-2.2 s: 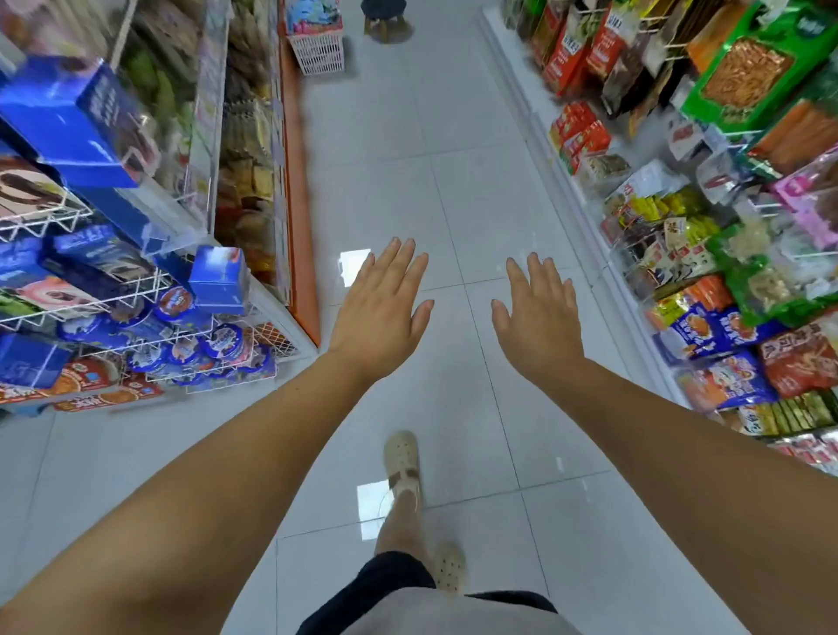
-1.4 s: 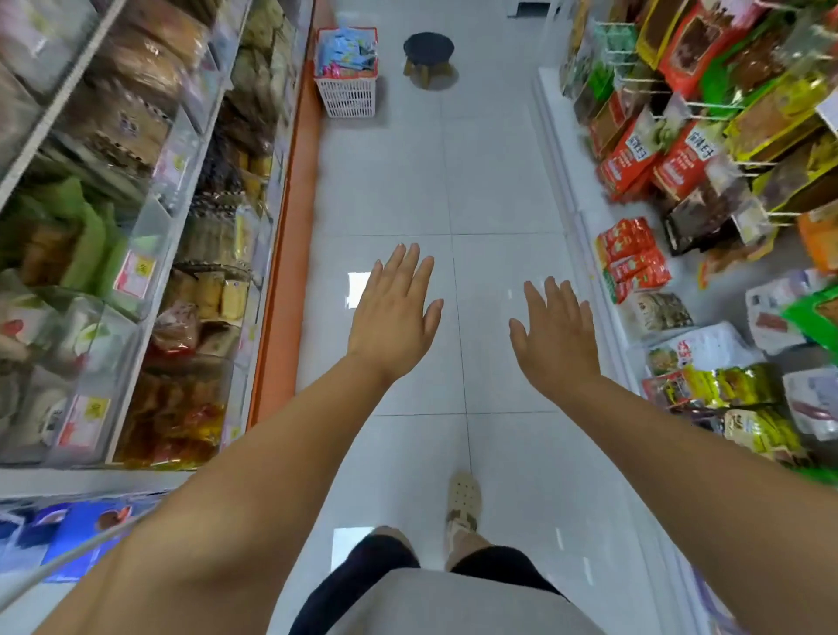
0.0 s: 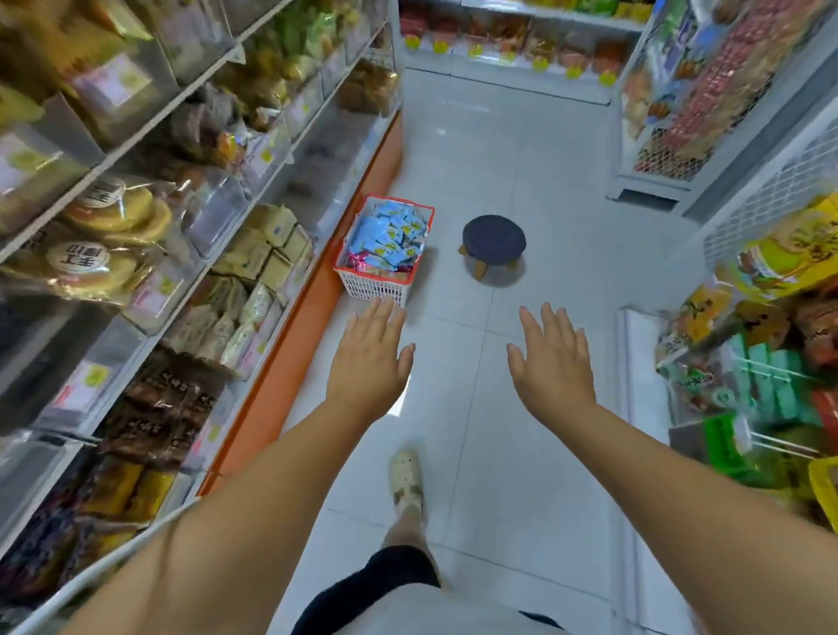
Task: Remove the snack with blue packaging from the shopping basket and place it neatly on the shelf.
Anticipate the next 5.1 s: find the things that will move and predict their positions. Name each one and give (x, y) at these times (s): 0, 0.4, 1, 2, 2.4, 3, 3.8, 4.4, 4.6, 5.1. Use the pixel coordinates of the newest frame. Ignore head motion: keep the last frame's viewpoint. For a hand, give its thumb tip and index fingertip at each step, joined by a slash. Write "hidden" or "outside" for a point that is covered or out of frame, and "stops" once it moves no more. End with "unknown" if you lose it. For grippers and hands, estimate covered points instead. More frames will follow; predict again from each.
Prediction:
blue cartoon snack packet: hidden hidden hidden hidden (387, 188) (392, 209) (383, 129) (335, 127) (329, 136) (329, 137)
left hand: (409, 340)/(397, 300) (427, 197)/(419, 170) (421, 101)/(404, 87) (378, 138)/(360, 143) (390, 191)/(375, 199) (387, 206)/(381, 215) (380, 132)/(372, 129) (354, 127)/(339, 116) stops
right hand: (517, 340)/(532, 305) (514, 187)/(522, 163) (471, 87)/(467, 72) (392, 123)/(378, 126) (388, 181)/(377, 185) (387, 206)/(375, 205) (381, 131)/(377, 124) (333, 124)/(333, 126) (327, 132)/(327, 134) (335, 148)/(322, 142)

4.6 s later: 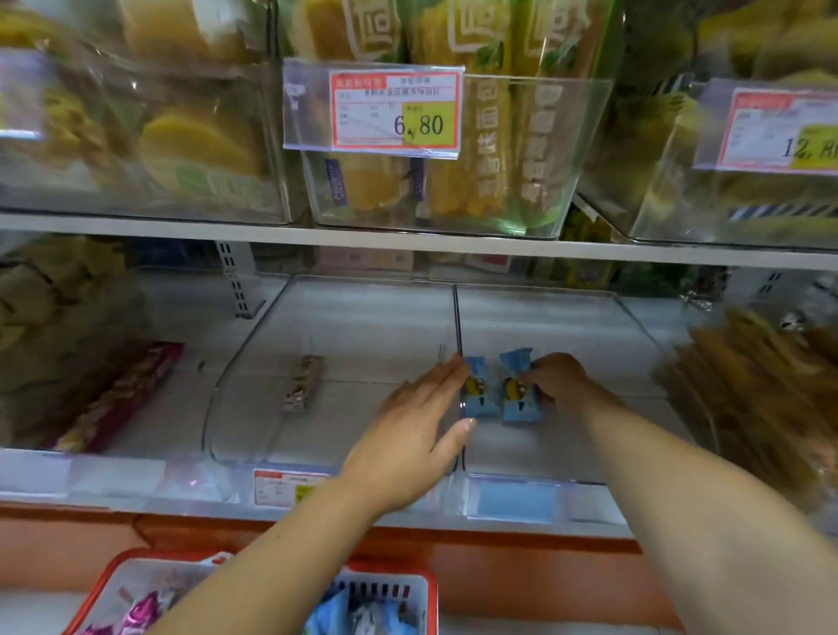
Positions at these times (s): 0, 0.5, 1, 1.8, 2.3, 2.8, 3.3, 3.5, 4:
blue cartoon snack packet: (519, 385) (499, 384) stops
blue cartoon snack packet: hidden hidden hidden hidden (345, 625) (558, 368) (544, 384) (540, 388) (515, 426)
left hand: (472, 419)/(469, 358) (471, 421)/(469, 361) (343, 528)/(360, 492) outside outside/(330, 618) (456, 425)/(447, 356) (469, 424)/(467, 359) (472, 419)/(467, 356) (291, 632)/(307, 574)
right hand: (520, 376)/(528, 381) (484, 412)/(484, 379) (464, 369)/(449, 369) outside (345, 614)/(348, 577) (553, 374)/(574, 345) (541, 388)/(558, 393) (545, 379)/(563, 390) (393, 514)/(375, 509)

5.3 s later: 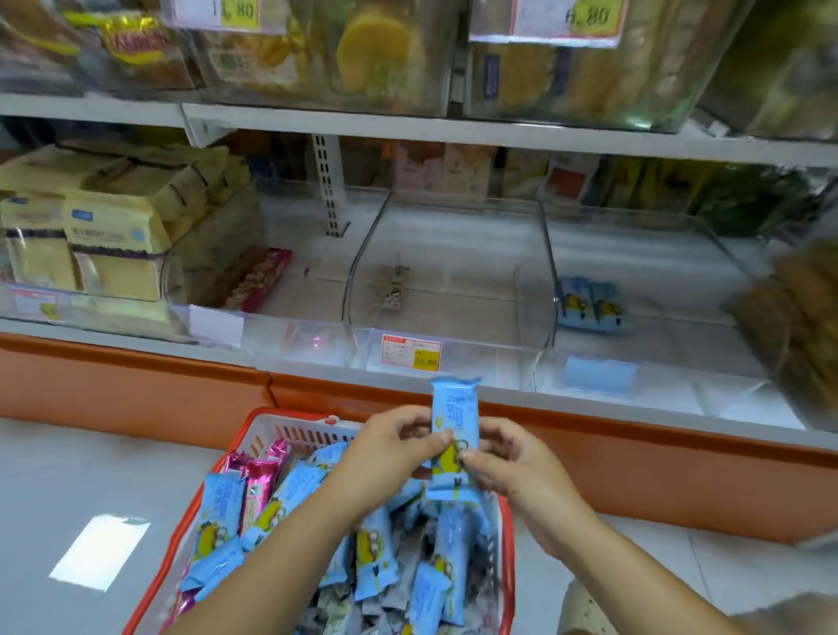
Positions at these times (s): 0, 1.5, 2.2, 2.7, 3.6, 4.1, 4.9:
blue cartoon snack packet: (454, 439) (651, 304) stops
blue cartoon snack packet: hidden (467, 520) (453, 544) (484, 423) (570, 340) (574, 352) (574, 352)
blue cartoon snack packet: hidden hidden hidden hidden hidden (381, 522) (400, 493)
left hand: (454, 424)/(462, 413) (461, 403)/(468, 382) (417, 533)/(417, 501) (475, 454)/(486, 434) (527, 376)/(528, 326) (368, 483)/(364, 451) (384, 478)/(373, 456)
right hand: (466, 450)/(463, 424) (538, 359)/(527, 346) (453, 517)/(457, 493) (487, 430)/(486, 407) (583, 339)/(585, 336) (497, 435)/(489, 432) (405, 518)/(409, 496)

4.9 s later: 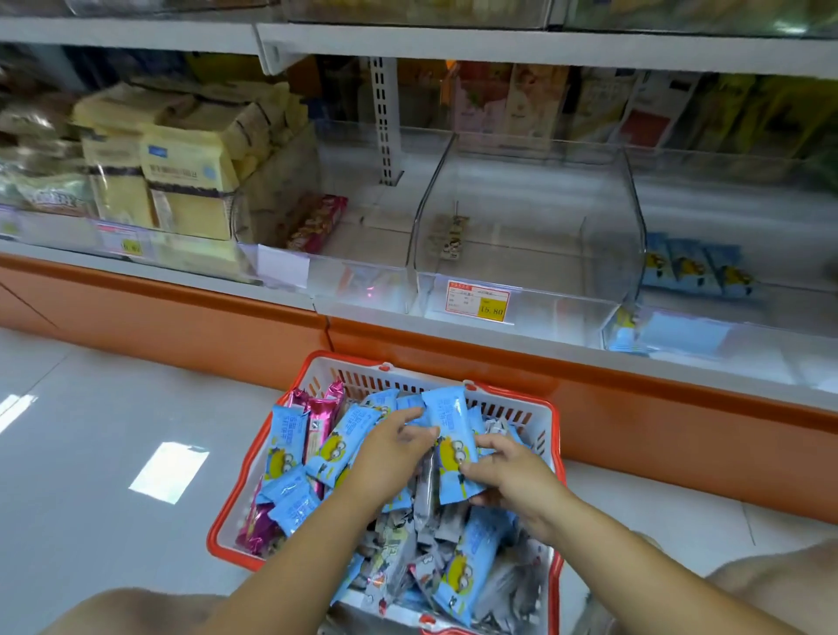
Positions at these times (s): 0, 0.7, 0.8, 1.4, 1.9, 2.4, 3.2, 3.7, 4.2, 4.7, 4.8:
blue cartoon snack packet: (453, 444) (715, 238) (712, 274) (670, 306) stops
blue cartoon snack packet: hidden hidden hidden hidden hidden (388, 466) (493, 392) (771, 266) (718, 308) (710, 308) (708, 308)
left hand: (438, 428)/(425, 408) (607, 294)/(612, 258) (609, 298)/(604, 257) (589, 311)/(592, 274) (418, 415)/(419, 387) (372, 476)/(364, 436) (480, 405)/(489, 389) (659, 277)/(655, 216) (646, 283)/(658, 225) (437, 383)/(440, 353) (399, 412)/(401, 383)
right hand: (458, 467)/(461, 448) (717, 243)/(728, 225) (709, 274)/(717, 265) (692, 301)/(703, 306) (516, 405)/(510, 409) (389, 475)/(403, 468) (496, 408)/(495, 386) (756, 281)/(771, 272) (722, 331)/(745, 320) (603, 315)/(596, 317) (518, 386)/(513, 384)

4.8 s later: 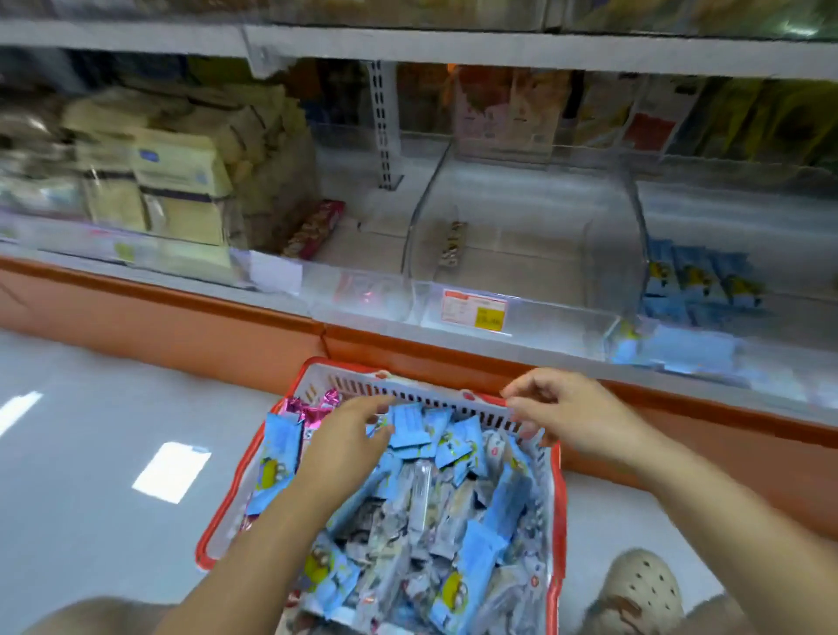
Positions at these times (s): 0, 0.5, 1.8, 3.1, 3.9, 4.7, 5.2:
blue cartoon snack packet: hidden (355, 481) (807, 263) (768, 354) stops
blue cartoon snack packet: hidden hidden hidden hidden (358, 430) (777, 201) (649, 320)
left hand: (387, 426)/(390, 395) (351, 492)/(347, 447) (601, 358)/(616, 313) (370, 416)/(377, 383) (360, 454)/(346, 415) (608, 341)/(608, 272) (598, 344)/(605, 288)
right hand: (509, 401)/(504, 399) (374, 473)/(386, 465) (774, 278)/(800, 245) (524, 331)/(516, 325) (378, 429)/(385, 439) (752, 225)/(785, 210) (638, 324)/(654, 312)

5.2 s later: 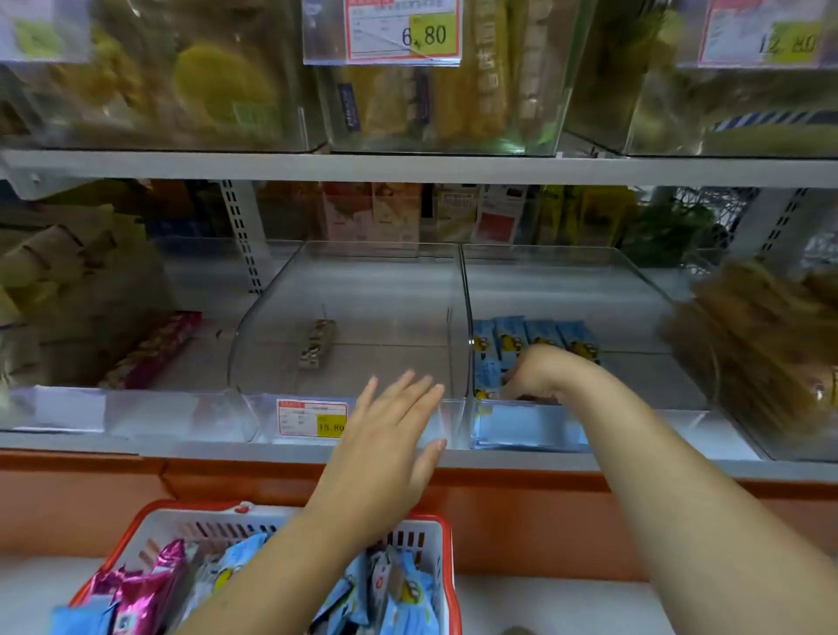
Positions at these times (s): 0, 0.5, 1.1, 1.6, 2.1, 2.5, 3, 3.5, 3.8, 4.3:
blue cartoon snack packet: hidden hidden (266, 578) (261, 588) (290, 579) (277, 575) (331, 524) (507, 331) (552, 368) (561, 388)
left hand: (445, 434)/(444, 373) (291, 586)/(289, 531) (253, 603)/(258, 555) (238, 563)/(253, 542) (271, 605)/(281, 562) (236, 555)/(255, 544) (277, 510)/(292, 508) (480, 393)/(472, 348) (480, 383)/(470, 317) (421, 399)/(435, 350)
right hand: (498, 401)/(514, 386) (405, 461)/(389, 450) (321, 591)/(321, 577) (329, 578)/(320, 556) (344, 590)/(339, 569) (297, 609)/(301, 564) (346, 561)/(349, 541) (516, 335)/(512, 323) (545, 381)/(562, 368) (549, 352)/(550, 336)

